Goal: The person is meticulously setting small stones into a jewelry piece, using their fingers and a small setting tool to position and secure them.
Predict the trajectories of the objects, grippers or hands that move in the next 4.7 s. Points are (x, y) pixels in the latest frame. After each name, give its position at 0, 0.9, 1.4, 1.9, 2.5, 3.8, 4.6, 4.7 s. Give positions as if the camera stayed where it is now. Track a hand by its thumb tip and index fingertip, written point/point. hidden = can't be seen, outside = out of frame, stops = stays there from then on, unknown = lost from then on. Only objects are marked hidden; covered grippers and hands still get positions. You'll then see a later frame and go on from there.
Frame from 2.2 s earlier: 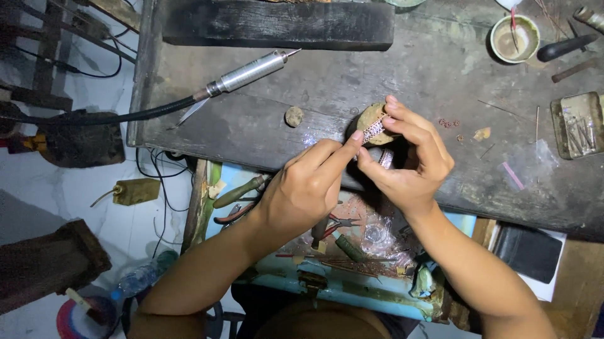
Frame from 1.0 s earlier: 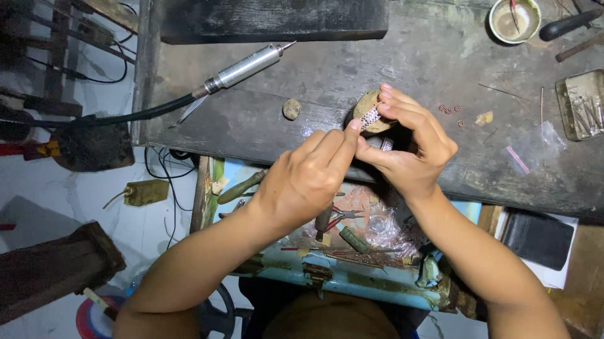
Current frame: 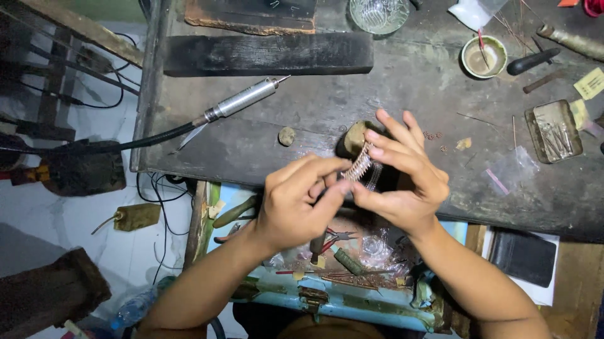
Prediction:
stone-set metal bangle: (360, 165) (364, 188) (363, 168) (360, 153) stops
small metal setting tool: (330, 183) (333, 197) hidden hidden hidden hidden hidden hidden
left hand: (349, 182)/(349, 165) (347, 203)/(354, 185) (272, 137)/(281, 115) (270, 151)/(285, 137) (273, 169)/(286, 159) (284, 170)/(290, 162) (311, 182)/(329, 158) (319, 181)/(339, 160)
right hand: (348, 182)/(374, 154) (355, 211)/(379, 175) (350, 184)/(373, 153) (350, 165)/(371, 137) (351, 161)/(371, 137) stops

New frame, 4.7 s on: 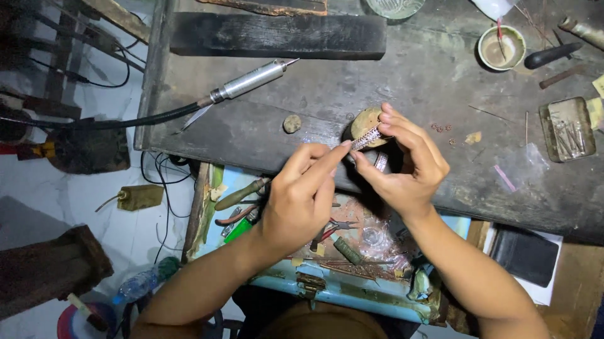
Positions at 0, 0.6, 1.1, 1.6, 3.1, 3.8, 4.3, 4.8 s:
left hand: (325, 166)/(346, 146) (336, 167)/(359, 142) (337, 167)/(359, 142) (337, 163)/(360, 141) stops

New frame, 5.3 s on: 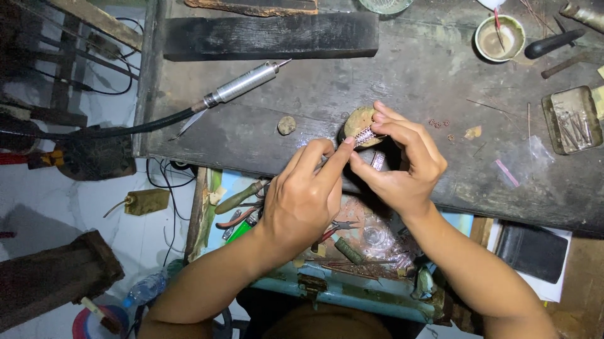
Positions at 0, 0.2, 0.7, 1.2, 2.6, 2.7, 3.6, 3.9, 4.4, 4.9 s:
stone-set metal bangle: (363, 136) (363, 135) (364, 135) (364, 134) (364, 135) (364, 134) (365, 133) (364, 133) (365, 158) (384, 181)
small metal setting tool: hidden hidden hidden hidden hidden hidden hidden hidden (336, 168) (354, 186)
left hand: (334, 162)/(352, 142) (334, 162)/(352, 142) (332, 167)/(352, 141) (327, 171)/(350, 139) (318, 159)/(350, 139) (314, 162)/(349, 139) (338, 163)/(349, 138) (323, 166)/(353, 138) (353, 174)/(356, 152) (367, 204)/(373, 181)
right hand: (349, 143)/(375, 127) (350, 143)/(376, 127) (349, 142)/(375, 127) (348, 140)/(373, 125) (349, 139)/(374, 124) (348, 139)/(373, 124) (340, 146)/(374, 124) (339, 146)/(374, 125) (352, 174)/(374, 141) (374, 203)/(383, 162)

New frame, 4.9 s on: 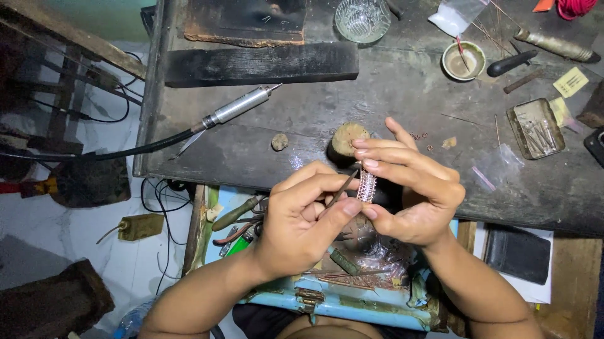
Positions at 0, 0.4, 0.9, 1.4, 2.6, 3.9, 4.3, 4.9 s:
stone-set metal bangle: (367, 185) (367, 182) (353, 143) (358, 143) stops
small metal setting tool: (342, 190) (342, 187) (324, 163) hidden hidden hidden hidden hidden
left hand: (354, 205)/(358, 185) (356, 199)/(359, 181) (318, 176)/(329, 153) (337, 178)/(347, 156) (340, 173)/(354, 163) (343, 171)/(357, 163) (341, 167)/(353, 161) (342, 169)/(357, 163)
right hand: (360, 204)/(365, 168) (362, 198)/(363, 164) (344, 156)/(354, 130) (350, 153)/(360, 127) stops

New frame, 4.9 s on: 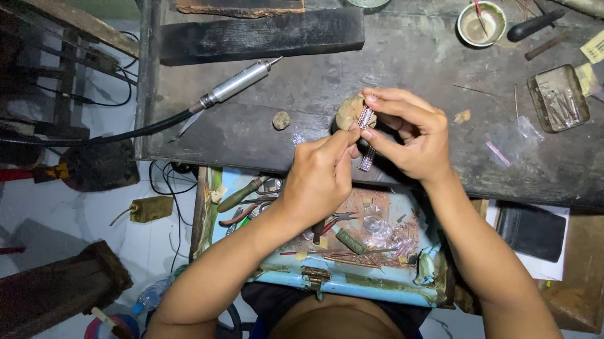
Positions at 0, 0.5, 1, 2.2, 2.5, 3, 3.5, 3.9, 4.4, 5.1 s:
stone-set metal bangle: (365, 117) (361, 117) (364, 120) (363, 120) (355, 121) (355, 124) (355, 125) (353, 125) stops
left hand: (346, 146)/(362, 139) (342, 151)/(355, 138) (343, 148)/(355, 139) (333, 148)/(348, 135) (315, 141)/(328, 126) (314, 135)/(331, 128) (315, 132)/(330, 129) (316, 129)/(330, 125) stops
right hand: (359, 131)/(367, 103) (353, 134)/(368, 99) (354, 132)/(370, 104) (352, 130)/(369, 104) (345, 133)/(361, 102) (342, 129)/(353, 111) (340, 130)/(347, 118) (338, 129)/(347, 120) (338, 130)/(346, 119) (337, 125)/(345, 116)

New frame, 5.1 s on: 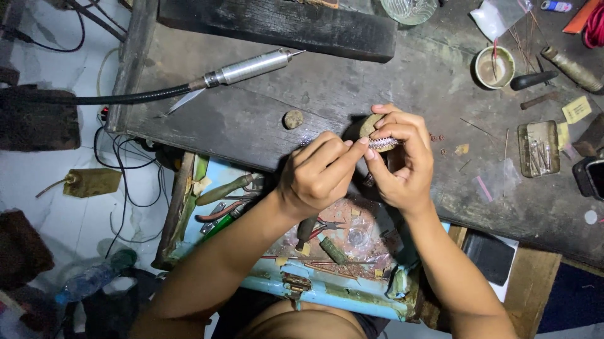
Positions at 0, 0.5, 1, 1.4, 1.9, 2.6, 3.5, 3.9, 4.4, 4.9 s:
left hand: (351, 143)/(366, 143) (351, 144)/(367, 144) (353, 142)/(373, 144) (352, 142)/(369, 144) (354, 143)/(371, 147) (359, 146)/(372, 146) (364, 147)/(378, 147) (363, 150)/(378, 149) (352, 148)/(364, 147) (352, 149)/(364, 147)

